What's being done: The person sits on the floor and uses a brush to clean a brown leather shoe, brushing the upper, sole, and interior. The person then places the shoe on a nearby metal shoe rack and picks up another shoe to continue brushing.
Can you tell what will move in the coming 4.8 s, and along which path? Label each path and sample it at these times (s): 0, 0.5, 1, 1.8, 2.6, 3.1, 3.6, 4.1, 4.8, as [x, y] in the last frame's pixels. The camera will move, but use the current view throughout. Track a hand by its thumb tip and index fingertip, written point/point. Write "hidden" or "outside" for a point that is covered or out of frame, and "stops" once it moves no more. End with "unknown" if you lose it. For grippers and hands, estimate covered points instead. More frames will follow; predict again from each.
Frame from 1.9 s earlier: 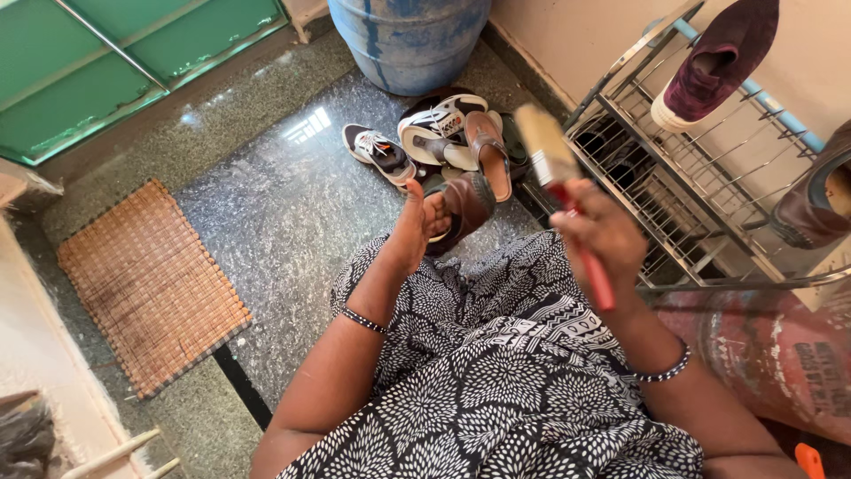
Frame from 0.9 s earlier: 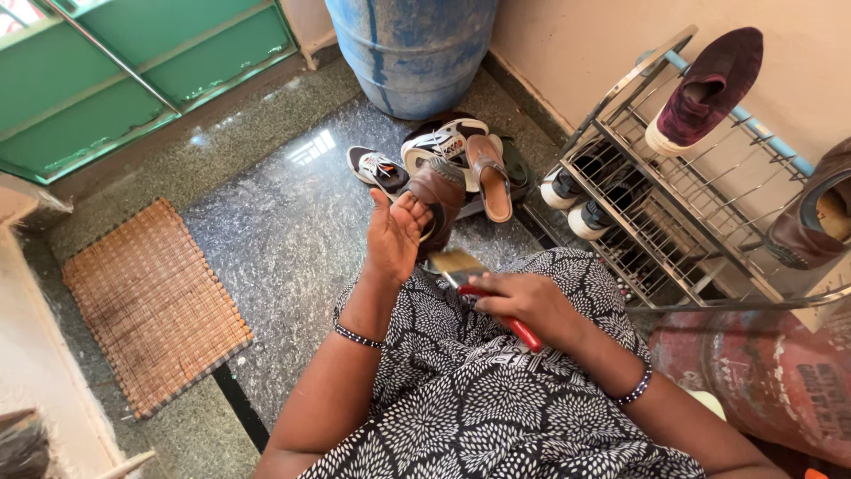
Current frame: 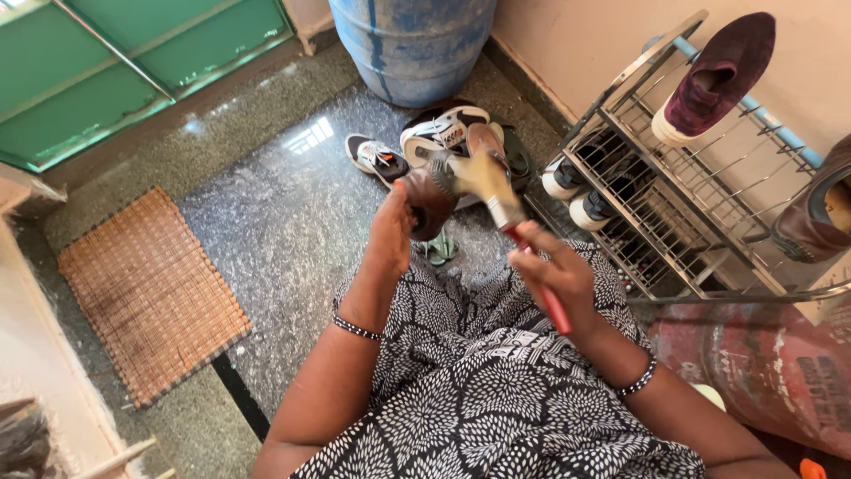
brown leather lace-up shoe: [428, 197] [413, 188] [473, 150] [493, 170] [510, 205] [516, 212] [509, 214] [545, 174] [561, 185]
red-handled paint brush: [515, 233] [558, 203] [551, 213] [579, 197] [589, 192] [566, 208] [603, 214] [643, 211] [643, 215]
left hand: [397, 182]/[419, 179] [432, 228]/[429, 219] [442, 217]/[455, 214] [452, 232]/[477, 227] [465, 241]/[484, 246] [465, 238]/[487, 246] [466, 246]/[485, 246] [479, 244]/[497, 239] [456, 237]/[482, 229]
right hand: [514, 261]/[512, 255] [556, 223]/[560, 207] [560, 231]/[562, 217] [583, 213]/[586, 200] [595, 215]/[596, 198] [577, 225]/[580, 213] [590, 222]/[589, 213] [641, 174]/[642, 171] [635, 180]/[642, 171]

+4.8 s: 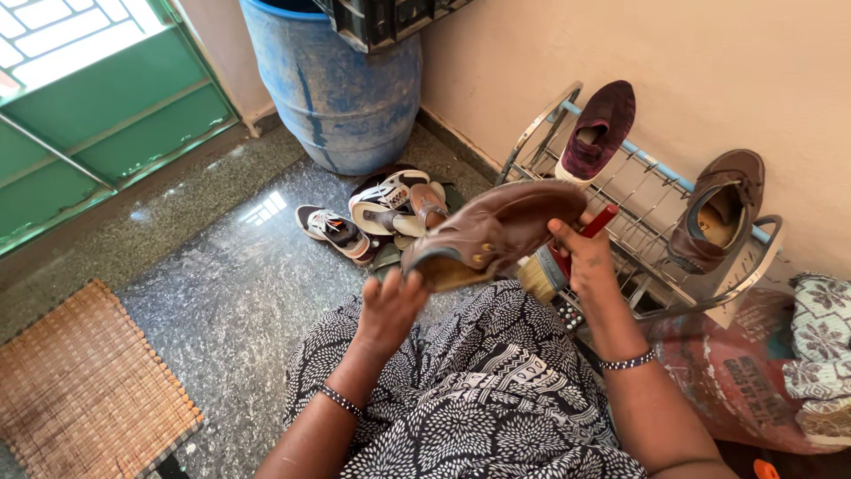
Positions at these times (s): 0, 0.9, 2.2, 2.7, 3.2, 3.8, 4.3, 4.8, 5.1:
brown leather lace-up shoe: [492, 234] [457, 253] [416, 276] [408, 274] [413, 276] [408, 240] [407, 237] [410, 238] [412, 246]
red-handled paint brush: [565, 253] [529, 266] [482, 273] [487, 260] [490, 263] [490, 248] [484, 252] [441, 268] [454, 245]
left hand: [407, 292]/[429, 282] [423, 284]/[421, 272] [388, 280]/[390, 280] [398, 278]/[401, 279] [407, 282]/[410, 283] [383, 267]/[386, 269] [381, 263]/[383, 265] [397, 264]/[402, 249] [406, 281]/[387, 236]
right hand: [551, 223]/[558, 215] [493, 258]/[504, 260] [509, 300]/[505, 300] [506, 281]/[506, 275] [510, 281]/[507, 271] [485, 282]/[483, 281] [474, 286]/[460, 280] [412, 257]/[404, 232] [419, 231]/[409, 207]

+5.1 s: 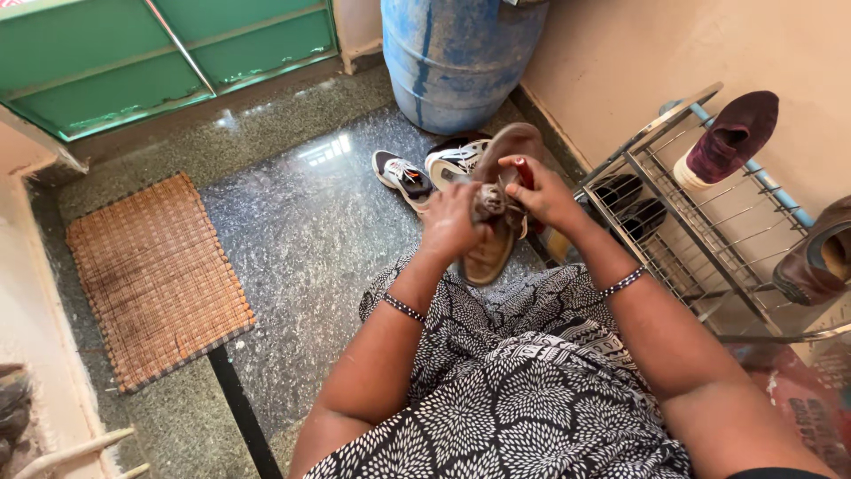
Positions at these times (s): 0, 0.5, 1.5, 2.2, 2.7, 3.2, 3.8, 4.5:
brown leather lace-up shoe: [497, 202] [488, 223] [443, 224] [440, 221] [437, 207] [448, 211] [461, 214] [463, 216]
red-handled paint brush: [540, 210] [528, 214] [510, 246] [494, 257] [479, 255] [488, 258] [545, 265] [552, 215]
left hand: [484, 234]/[475, 187] [481, 233]/[479, 204] [438, 217]/[433, 199] [439, 218]/[437, 200] [445, 217]/[441, 200] [444, 220]/[442, 199] [450, 223]/[450, 202] [448, 223]/[454, 202]
right hand: [508, 189]/[504, 164] [496, 203]/[488, 184] [523, 265]/[530, 256] [498, 273]/[503, 267] [475, 281]/[476, 272] [490, 264]/[491, 260] [538, 238]/[540, 246] [572, 229]/[560, 228]

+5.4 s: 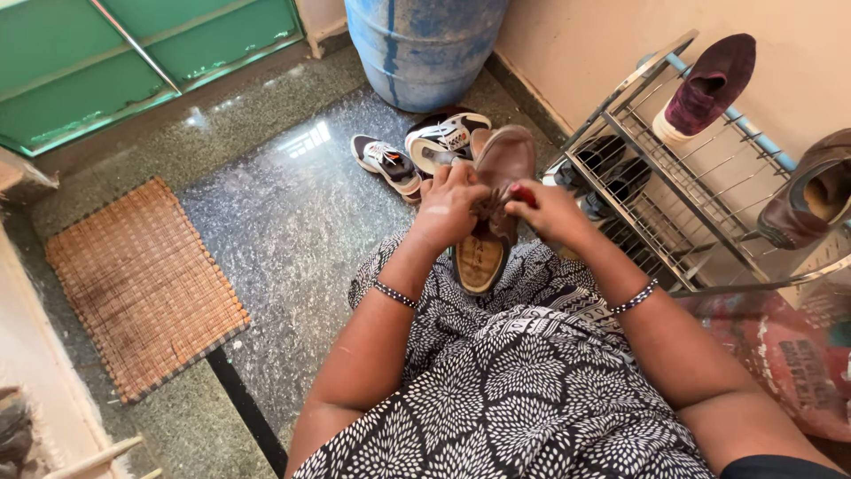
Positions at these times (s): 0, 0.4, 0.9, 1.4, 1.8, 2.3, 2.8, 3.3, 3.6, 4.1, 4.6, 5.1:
brown leather lace-up shoe: [493, 208] [526, 181] [517, 158] [504, 165] [486, 160] [461, 163] [477, 172] [460, 193] [465, 191] [452, 194] [458, 189] [459, 197]
red-handled paint brush: [535, 210] [573, 208] [560, 200] [562, 210] [664, 137] [555, 188] [539, 235] [570, 195] [608, 178] [575, 194] [522, 225] [516, 241]
left hand: [473, 215]/[489, 197] [497, 220]/[504, 226] [495, 191]/[497, 180] [480, 181]/[496, 161] [474, 177]/[476, 163] [433, 168]/[457, 152] [422, 174]/[469, 161] [482, 205]/[485, 216] [482, 214]/[475, 223] [482, 212]/[480, 200] [494, 221]/[489, 208] [494, 217]/[490, 206]
right hand: [506, 209]/[509, 193] [543, 193]/[550, 189] [536, 193]/[538, 189] [538, 214]/[537, 190] [675, 169]/[674, 155] [560, 227]/[559, 214] [573, 245]/[565, 236] [591, 217]/[589, 205] [604, 200]/[602, 190] [610, 202]/[601, 195] [554, 251]/[546, 244] [548, 262]/[541, 253]

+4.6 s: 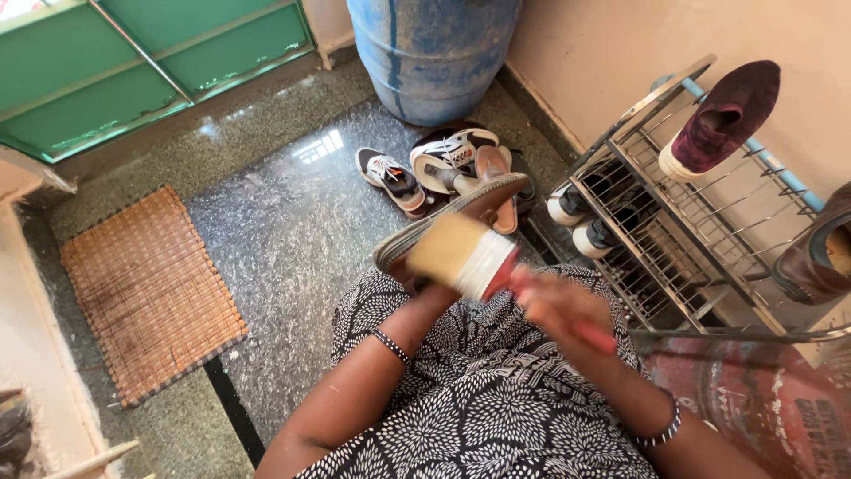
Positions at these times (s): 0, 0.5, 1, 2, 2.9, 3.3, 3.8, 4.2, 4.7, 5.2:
brown leather lace-up shoe: [449, 221] [451, 228] [464, 210] [433, 196] [468, 206] [438, 190] [435, 200] [445, 193] [419, 187] [429, 167]
red-handled paint brush: [505, 275] [497, 293] [527, 256] [521, 289] [608, 210] [512, 290] [526, 309] [592, 222] [499, 309] [515, 294]
left hand: [486, 256]/[482, 241] [486, 252]/[484, 239] [468, 236]/[475, 237] [417, 204]/[426, 191] [409, 203]/[445, 194] [372, 201]/[411, 193] [371, 197]/[418, 190] [386, 196]/[430, 184] [382, 200]/[407, 185] [395, 200]/[411, 179]
right hand: [537, 306]/[530, 297] [530, 318]/[523, 308] [552, 283]/[548, 269] [555, 304]/[543, 299] [616, 242]/[612, 229] [528, 314]/[518, 301] [553, 317]/[541, 311] [596, 268]/[595, 251] [507, 337]/[505, 326] [511, 325]/[514, 317]

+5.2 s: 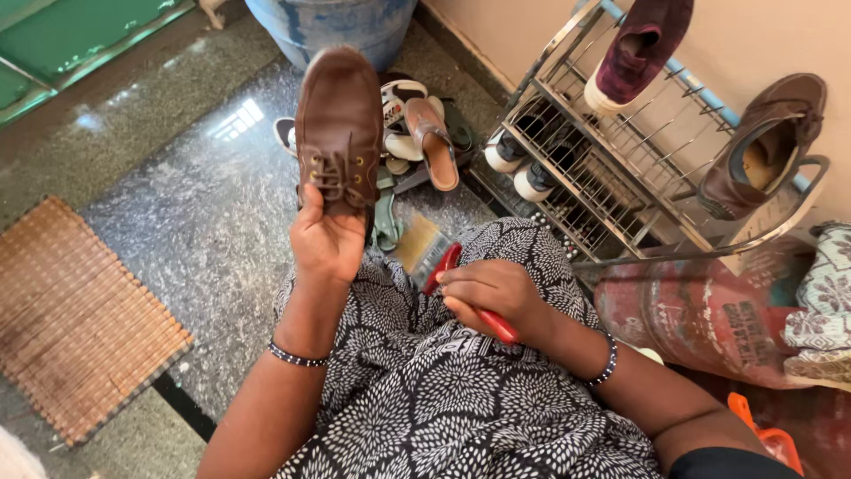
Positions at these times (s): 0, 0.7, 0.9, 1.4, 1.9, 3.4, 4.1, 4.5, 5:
brown leather lace-up shoe: [339, 144] [366, 154] [324, 206] [282, 204] [282, 154] [580, 180] [582, 228] [574, 223] [576, 221]
red-handled paint brush: [449, 270] [469, 256] [472, 257] [494, 233] [483, 277] [650, 221] [605, 271] [589, 280] [584, 258]
left hand: [307, 187]/[322, 160] [292, 184]/[325, 154] [288, 185]/[321, 154] [255, 178]/[273, 144] [252, 178]/[263, 143] [370, 178]/[386, 151] [346, 224]/[337, 213] [338, 223]/[335, 218] [329, 229]/[329, 226]
right hand: [450, 303]/[452, 294] [424, 254]/[428, 240] [410, 259]/[431, 187] [458, 222]/[467, 160] [436, 279]/[405, 247] [611, 235]/[617, 212] [583, 272]/[590, 263] [559, 261]/[564, 259] [563, 235]/[571, 233]

